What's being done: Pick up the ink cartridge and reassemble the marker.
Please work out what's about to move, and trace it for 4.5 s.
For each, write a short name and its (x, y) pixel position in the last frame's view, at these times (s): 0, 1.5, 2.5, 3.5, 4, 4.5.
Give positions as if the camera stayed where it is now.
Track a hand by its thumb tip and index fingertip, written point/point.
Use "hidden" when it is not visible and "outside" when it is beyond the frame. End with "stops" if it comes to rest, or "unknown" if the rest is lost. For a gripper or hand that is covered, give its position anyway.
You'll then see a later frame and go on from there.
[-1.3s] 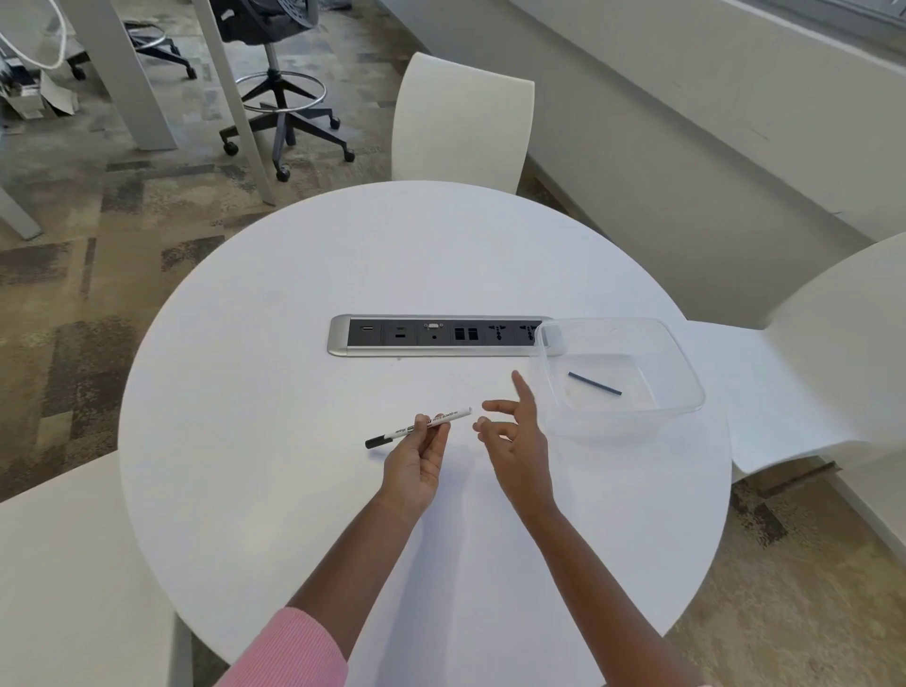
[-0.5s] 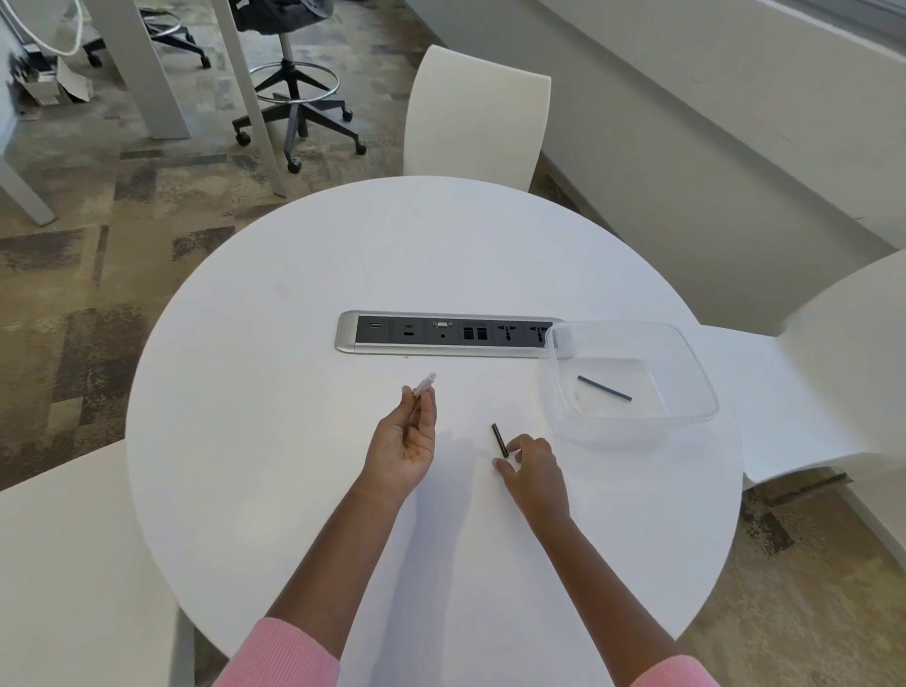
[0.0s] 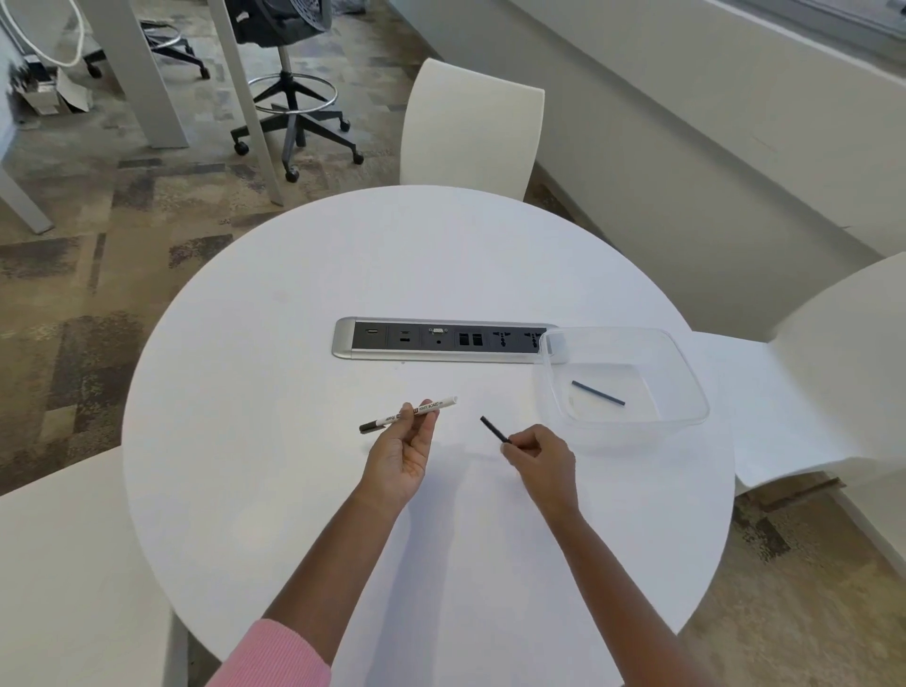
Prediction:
white marker with black cap: (408, 415) (404, 418) (420, 411) (416, 401) (410, 404) (415, 396)
black ink cartridge: (495, 431) (481, 420) (489, 420) (485, 415) (478, 418) (487, 419)
left hand: (415, 407)/(417, 407) (414, 412)/(416, 412) (438, 404)/(444, 404) (450, 399)/(456, 400) (443, 403)/(450, 401) (450, 397)/(456, 397)
right hand: (508, 450)/(509, 449) (502, 427)/(490, 417) (498, 404)/(489, 437) (493, 409)/(487, 440) (486, 420)/(481, 424) (488, 403)/(489, 445)

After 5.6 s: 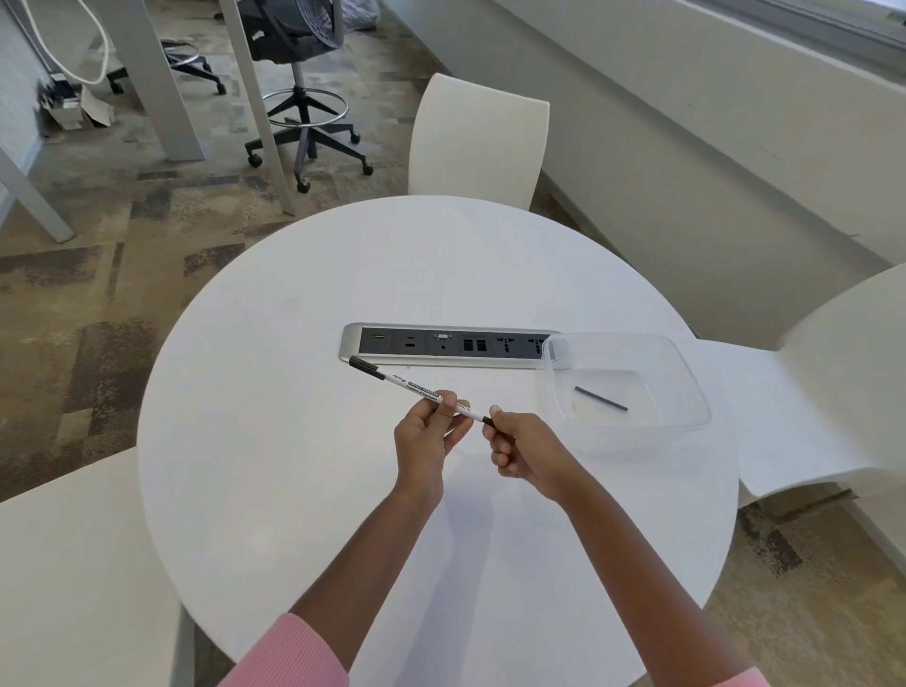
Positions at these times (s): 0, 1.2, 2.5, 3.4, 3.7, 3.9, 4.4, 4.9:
white marker with black cap: (419, 391) (421, 402) (419, 385) (427, 393) (422, 400) (423, 402) (436, 411) (459, 442)
left hand: (452, 394)/(458, 397) (452, 403)/(460, 407) (452, 388)/(462, 393) (457, 399)/(467, 405) (453, 404)/(462, 409) (455, 410)/(465, 414) (460, 424)/(470, 433) (471, 457)/(462, 476)
right hand: (489, 408)/(488, 438) (491, 412)/(479, 444) (487, 405)/(477, 434) (505, 414)/(482, 445) (485, 434)/(485, 431) (485, 435)/(487, 443) (477, 461)/(477, 479) (460, 436)/(460, 443)

